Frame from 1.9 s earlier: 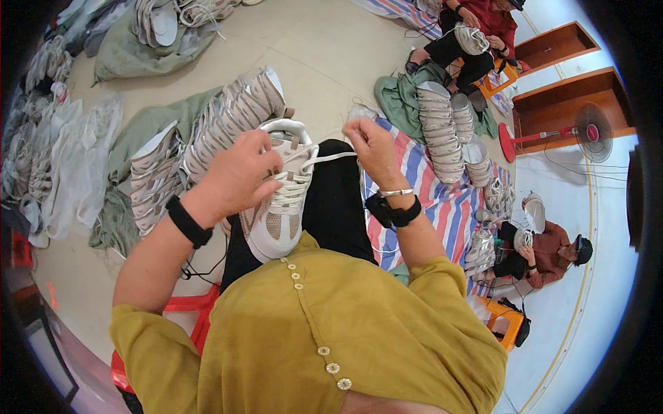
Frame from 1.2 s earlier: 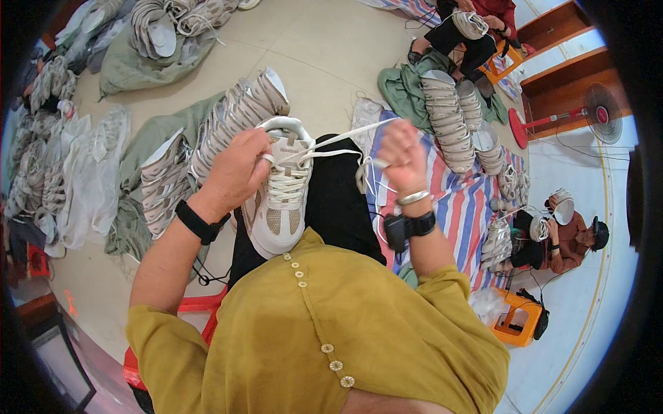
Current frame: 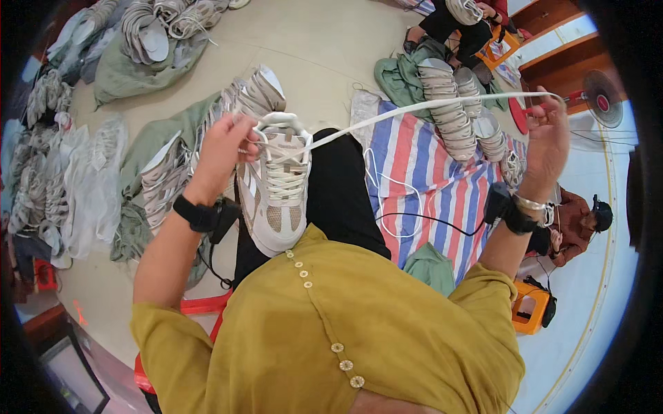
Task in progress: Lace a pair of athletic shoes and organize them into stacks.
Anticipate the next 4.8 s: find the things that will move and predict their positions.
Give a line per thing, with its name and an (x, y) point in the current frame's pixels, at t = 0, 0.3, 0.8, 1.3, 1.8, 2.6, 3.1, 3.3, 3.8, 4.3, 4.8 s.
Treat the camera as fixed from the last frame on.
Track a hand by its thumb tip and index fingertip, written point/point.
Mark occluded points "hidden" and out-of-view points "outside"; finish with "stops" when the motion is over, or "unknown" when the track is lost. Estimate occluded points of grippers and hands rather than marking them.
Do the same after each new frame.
white shoelace: (300, 153) (292, 158) (293, 163) (292, 172) (288, 169) (284, 170) (272, 174) (272, 174) (274, 174) (275, 175) (295, 166)
left hand: (251, 123)/(256, 128) (265, 161)/(260, 149) (249, 136)/(241, 116) (268, 157)/(262, 152) (107, 165)/(123, 186) (44, 230)/(44, 210) (51, 228)/(48, 208) (56, 233)/(53, 216) (70, 234)/(62, 223) (80, 240)/(82, 225) (107, 224)/(108, 211)
right hand: (560, 109)/(550, 102) (526, 130)/(523, 128) (461, 134)/(455, 138) (323, 147)/(322, 141) (357, 178)/(356, 180) (313, 160)/(316, 160) (305, 162)/(310, 161) (311, 162)/(312, 161) (312, 153)/(309, 151) (298, 156)/(303, 153) (445, 39)/(439, 42)

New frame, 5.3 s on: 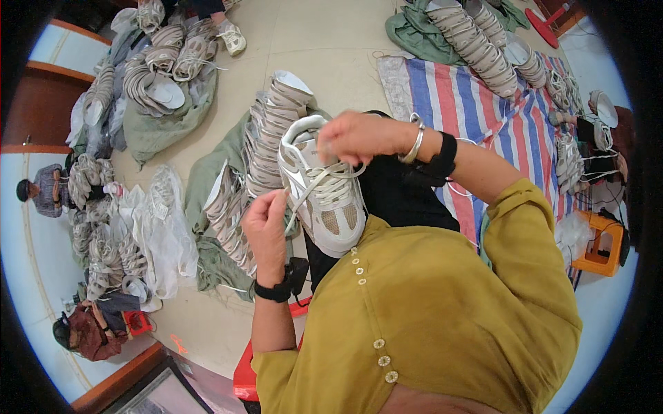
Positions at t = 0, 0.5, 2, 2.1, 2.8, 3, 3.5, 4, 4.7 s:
beige and white sneaker upper: (323, 188) (325, 191) (325, 192) (325, 192) (333, 203) (328, 186) stops
white shoelace: (325, 181) (324, 186) (329, 179) (329, 179) (359, 182) (334, 171) (324, 168) (320, 173) (322, 173)
left hand: (279, 195)/(283, 195) (296, 176)/(297, 183) (299, 194)/(287, 159) (298, 196)/(287, 159) (323, 150)/(330, 151) (281, 137)/(294, 137) (223, 174)/(233, 168) (169, 204)/(175, 194) (242, 182)/(252, 181)
right hand: (328, 147)/(327, 156) (309, 156)/(312, 166) (358, 84)/(358, 84) (372, 71)/(370, 73) (304, 99)/(268, 114) (391, 22)/(377, 30) (419, 75)/(414, 73) (352, 144)/(354, 145) (344, 146)/(337, 138)

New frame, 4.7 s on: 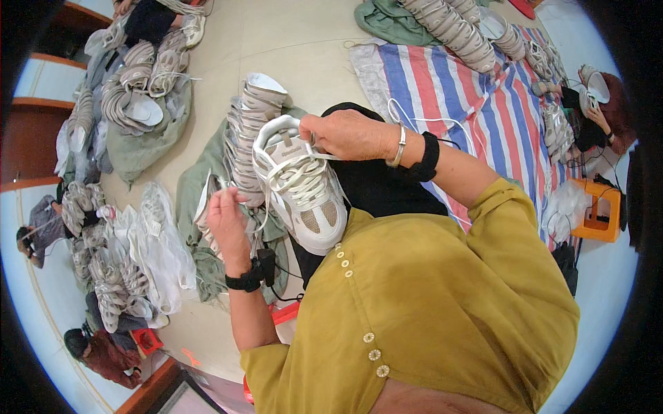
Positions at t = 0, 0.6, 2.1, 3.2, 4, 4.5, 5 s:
beige and white sneaker upper: (300, 186) (301, 190) (303, 191) (303, 187) (302, 183) (302, 187) (290, 199)
white shoelace: (298, 174) (299, 179) (291, 190) (301, 173) (301, 170) (301, 168) (305, 165)
left hand: (222, 192)/(232, 190) (263, 179)/(272, 184) (257, 169)/(258, 181) (264, 170)/(271, 183) (261, 181)/(273, 185) (241, 173)/(270, 178) (284, 169)/(292, 181)
right hand: (317, 144)/(309, 137) (306, 146)/(308, 143) (273, 165)/(275, 168) (361, 93)/(365, 93) (328, 149)/(320, 152) (322, 152)/(328, 160) (336, 145)/(342, 152)

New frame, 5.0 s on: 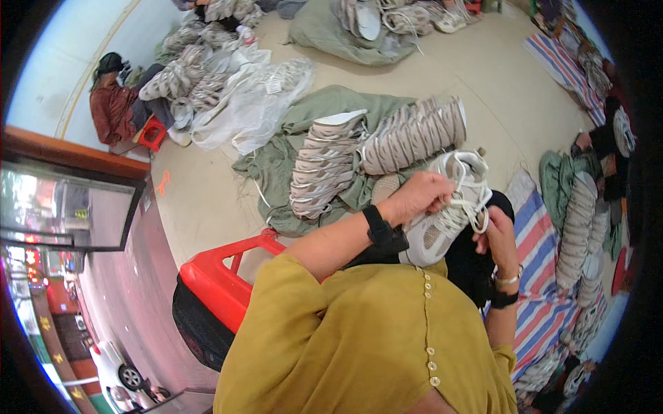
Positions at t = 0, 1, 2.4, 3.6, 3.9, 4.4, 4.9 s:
beige and white sneaker upper: (448, 210) (441, 208) (387, 177) (397, 182) (402, 185) (404, 191) (448, 139)
white shoelace: (459, 202) (452, 194) (406, 168) (405, 161) (410, 165) (408, 176) (467, 137)
left hand: (452, 187)/(446, 200) (422, 184)/(429, 180) (345, 170)/(347, 196) (363, 174)/(371, 206) (363, 178)/(372, 209) (377, 162)/(377, 174) (435, 95)/(441, 97)
right hand: (483, 215)/(479, 223) (466, 217)/(460, 226) (432, 140)/(431, 130) (431, 140)/(430, 137) (433, 140)/(426, 149) (447, 153)/(438, 147) (499, 113)/(484, 108)

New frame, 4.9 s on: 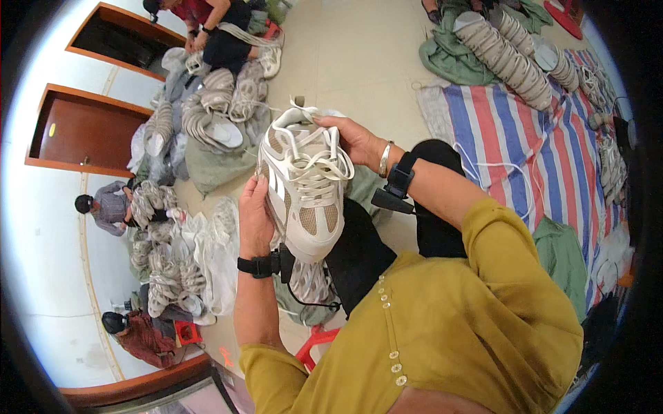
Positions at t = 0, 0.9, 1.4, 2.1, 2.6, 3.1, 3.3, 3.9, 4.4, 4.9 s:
beige and white sneaker upper: (307, 186) (334, 103) (371, 157) (357, 160) (368, 153) (366, 141) (394, 105) (393, 111) (376, 114) (372, 121)
white shoelace: (316, 168) (363, 110) (384, 100) (377, 141) (388, 131) (384, 129) (418, 109) (421, 103) (391, 96) (387, 102)
beige and white sneaker upper: hidden hidden (351, 185) (338, 187) (352, 172) (348, 164) (325, 148) (336, 144) (358, 135) (354, 139)
left hand: (263, 180)/(271, 171) (334, 132)/(339, 132) (304, 140)/(330, 124) (300, 135)/(329, 124) (307, 127)/(330, 118) (316, 127)/(332, 118) (281, 134)/(297, 117) (308, 130)/(322, 120) (333, 129)/(346, 119) (350, 126)/(361, 116)
right hand: (315, 121)/(306, 131) (362, 87)/(345, 93) (357, 106)/(345, 111) (360, 118)/(352, 125) (373, 116)/(361, 123) (373, 92)/(371, 93) (400, 73)/(389, 73) (394, 73)/(391, 74) (391, 98)/(388, 97) (394, 92)/(385, 99)

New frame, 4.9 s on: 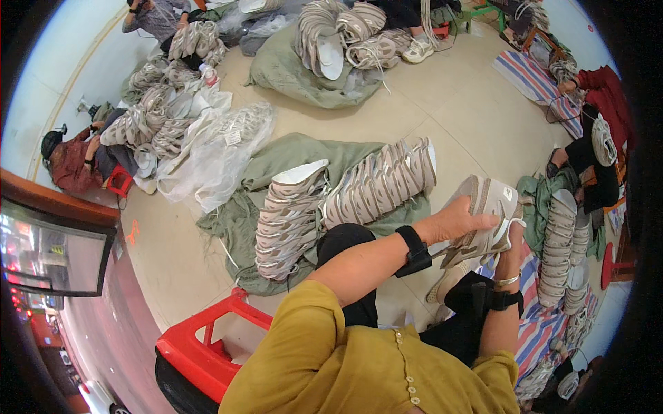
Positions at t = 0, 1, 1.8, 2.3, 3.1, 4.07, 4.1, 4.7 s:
beige and white sneaker upper: (491, 219) (483, 218) (487, 227) (479, 230) (477, 226) (459, 219) stops
white shoelace: (515, 223) (504, 215) (497, 230) (496, 226) (486, 206) (466, 191) stops
beige and white sneaker upper: (464, 212) (449, 225) (451, 237) (441, 244) (441, 256) (427, 283) (426, 284) (425, 278)
left hand: (496, 221)/(496, 212) (463, 180)/(479, 186) (475, 184)/(476, 181) (483, 195)/(480, 173) (452, 164)/(467, 174) (445, 169)/(453, 168) (444, 171)/(452, 169) (450, 173)/(456, 173)
right hand: (518, 216)/(502, 206) (505, 208)/(493, 199) (518, 235)/(508, 221) (519, 231)/(500, 215) (515, 206)/(503, 195) (501, 204)/(492, 197) (501, 205)/(491, 199) (496, 202)/(488, 199)

